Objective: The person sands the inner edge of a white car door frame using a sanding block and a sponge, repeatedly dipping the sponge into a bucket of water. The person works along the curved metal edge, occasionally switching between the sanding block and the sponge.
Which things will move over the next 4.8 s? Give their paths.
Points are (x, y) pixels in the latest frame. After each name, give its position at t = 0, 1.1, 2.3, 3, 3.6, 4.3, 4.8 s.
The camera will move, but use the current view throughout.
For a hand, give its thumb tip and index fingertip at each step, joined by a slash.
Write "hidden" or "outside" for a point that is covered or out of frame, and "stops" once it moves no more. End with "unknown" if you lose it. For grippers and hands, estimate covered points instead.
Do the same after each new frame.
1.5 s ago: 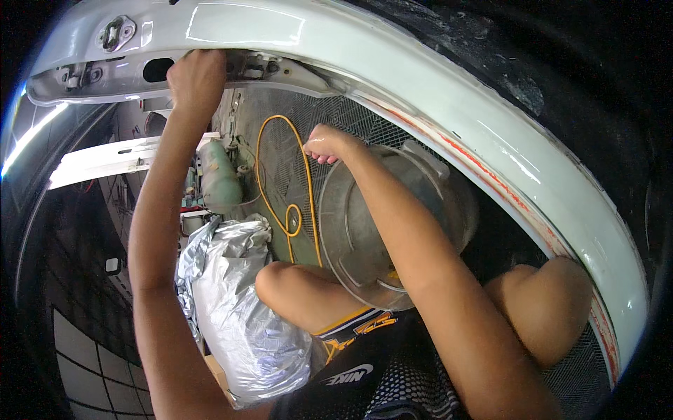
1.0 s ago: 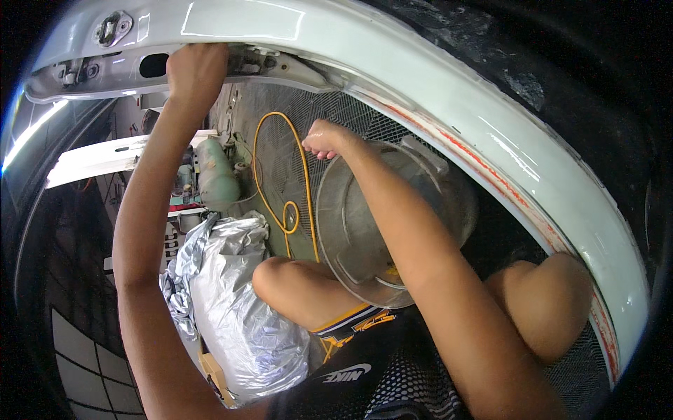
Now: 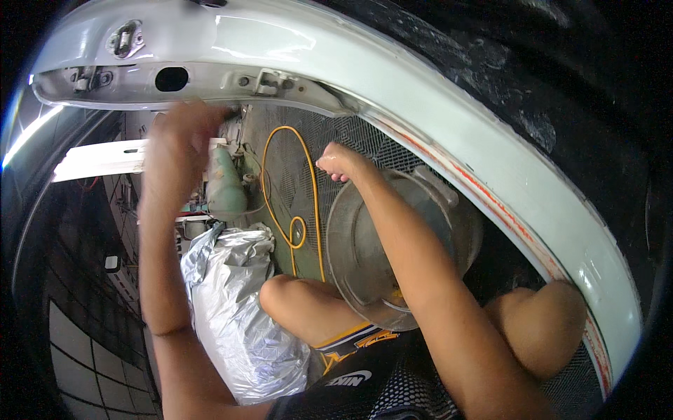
black sandpaper with yellow backing: (227, 111) (281, 158) (303, 176) (350, 153) (368, 172) (392, 201) (404, 201)
left hand: (203, 125)/(224, 109) (266, 164)/(266, 149) (296, 183)/(293, 177) (400, 221)/(394, 205) (440, 243)/(450, 227) (387, 207)/(398, 193) (388, 210)/(399, 191)
right hand: (318, 164)/(326, 170) (328, 154)/(336, 158) (300, 150)/(303, 160) (329, 152)/(335, 147) (334, 160)/(338, 156) (394, 221)/(408, 193) (414, 207)/(426, 203)

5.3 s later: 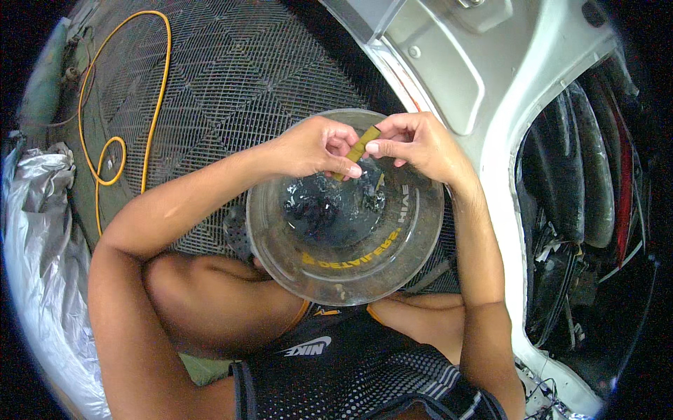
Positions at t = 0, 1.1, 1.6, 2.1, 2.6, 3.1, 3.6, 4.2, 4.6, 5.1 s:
black sandpaper with yellow backing: (357, 151) (360, 111) (356, 95) (367, 88) (384, 79) (355, 103) (352, 108) (369, 124) (357, 120) (354, 122)
left hand: (356, 172)/(365, 160) (350, 130)/(346, 114) (343, 102)/(338, 81) (341, 92)/(350, 69) (354, 119)/(378, 77) (358, 82)/(358, 71) (350, 88)/(366, 63) (348, 100)/(342, 84) (347, 91)/(336, 85) (339, 100)/(327, 92)
right hand: (374, 148)/(376, 138) (384, 148)/(371, 110) (373, 108)/(371, 94) (364, 109)/(367, 95) (383, 95)/(373, 90) (374, 97)/(362, 99) (383, 91)/(374, 83) (377, 98)/(373, 93) (374, 100)/(366, 96) (357, 117)/(359, 102)

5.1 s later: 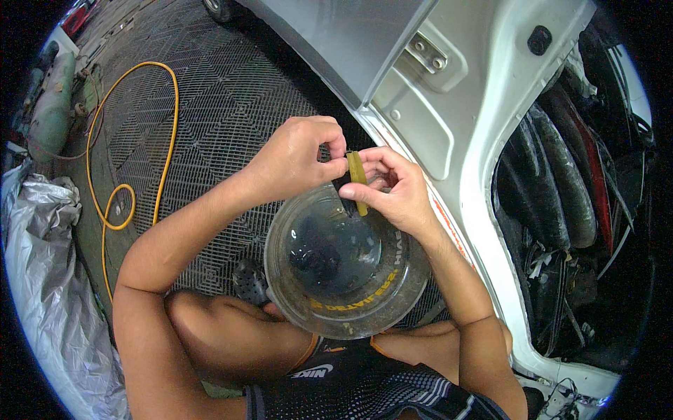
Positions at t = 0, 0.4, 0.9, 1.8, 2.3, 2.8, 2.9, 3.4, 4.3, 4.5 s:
black sandpaper with yellow backing: (350, 181) (351, 180) (360, 158) (353, 167) (359, 174) (347, 245) (345, 238) (327, 166) outside outside
left hand: (338, 163)/(327, 157) (343, 164)/(340, 141) (351, 154)/(341, 142) (343, 161)/(330, 154) (351, 175)/(365, 147) (352, 253)/(347, 248) (347, 244)/(343, 239) (313, 179)/(328, 160) outside outside
right hand: (353, 177)/(353, 163) (359, 175)/(356, 156) (368, 159)/(371, 138) (367, 155)/(364, 143) (370, 145)/(364, 140) (308, 133)/(314, 136) (298, 130)/(300, 145) (297, 133)/(289, 131) (272, 134)/(270, 133) (276, 136)/(271, 133)

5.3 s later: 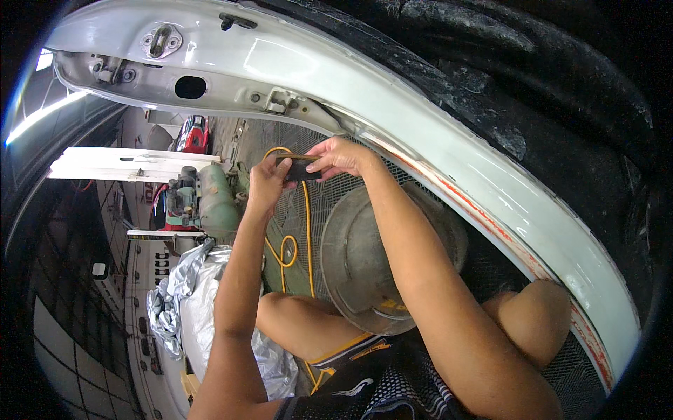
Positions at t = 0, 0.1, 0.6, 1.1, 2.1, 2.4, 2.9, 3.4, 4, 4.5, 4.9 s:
black sandpaper with yellow backing: (300, 168) (299, 165) (306, 169) (299, 159) (298, 166) (305, 166) (304, 171) (317, 123) (315, 139) (318, 163) (330, 168)
left hand: (289, 159)/(294, 162) (289, 159)/(293, 159) (300, 185)/(301, 169) (294, 167)/(292, 162) (296, 167)/(295, 166) (293, 170)/(295, 164) (299, 173)/(300, 179) (318, 135)/(324, 136) (317, 150)/(318, 151) (309, 169)/(314, 169) (315, 172)/(321, 175)
right hand: (304, 165)/(300, 160) (307, 164)/(302, 157) (313, 162)/(307, 159) (304, 157)/(304, 158) (303, 163)/(301, 163) (300, 159)/(299, 160) (303, 163)/(306, 160) (317, 124)/(314, 128) (315, 133)/(315, 138) (318, 152)/(319, 156) (319, 155)/(327, 154)

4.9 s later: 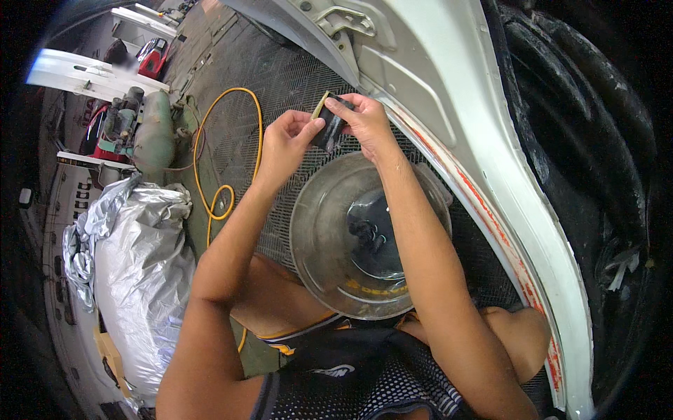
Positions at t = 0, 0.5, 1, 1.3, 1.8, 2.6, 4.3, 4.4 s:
black sandpaper with yellow backing: (330, 120) (329, 125) (326, 131) (323, 133) (313, 122) (321, 119) (316, 105) (313, 106)
left hand: (313, 118)/(315, 124) (317, 123)/(315, 121) (314, 126)/(316, 133) (310, 122)/(309, 127) (304, 122)/(307, 115) (305, 137)/(310, 121) (309, 115)/(313, 120) (309, 114)/(313, 118)
right hand: (326, 101)/(330, 104) (328, 102)/(333, 106) (326, 106)/(327, 111) (326, 106)/(326, 116) (331, 106)/(329, 111) (335, 110)/(331, 112) (322, 95)/(319, 96) (320, 96)/(316, 97)

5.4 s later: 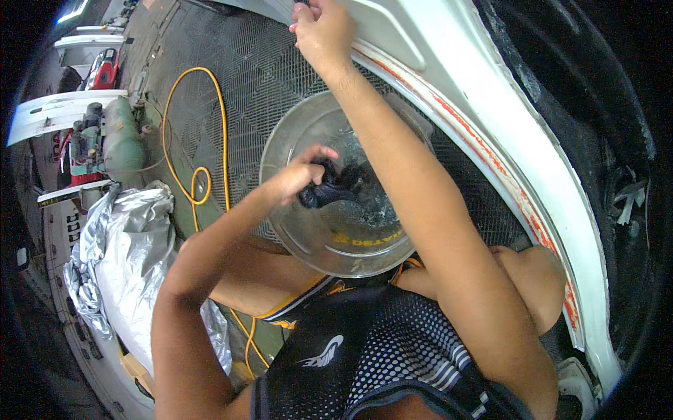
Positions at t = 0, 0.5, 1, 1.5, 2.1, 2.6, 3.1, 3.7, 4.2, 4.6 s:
black sandpaper with yellow backing: (307, 8) (289, 2) outside outside outside (291, 18) (289, 6) (297, 10) outside hidden
dark wet sponge: (322, 189) (342, 230) (308, 213) outside outside (290, 96) (319, 182) (271, 185) (166, 197) hidden
left hand: (332, 174)/(341, 167) (334, 251)/(336, 222) (296, 230)/(302, 213) outside outside (354, 212)/(357, 200) (328, 201)/(338, 183) (391, 215)/(398, 198) (192, 244)/(215, 203) unknown
right hand: (294, 7)/(302, 7) (291, 13)/(296, 10) outside outside (276, 15)/(280, 11) (294, 22)/(295, 20) (290, 12)/(296, 4) (299, 18)/(308, 3) outside unknown

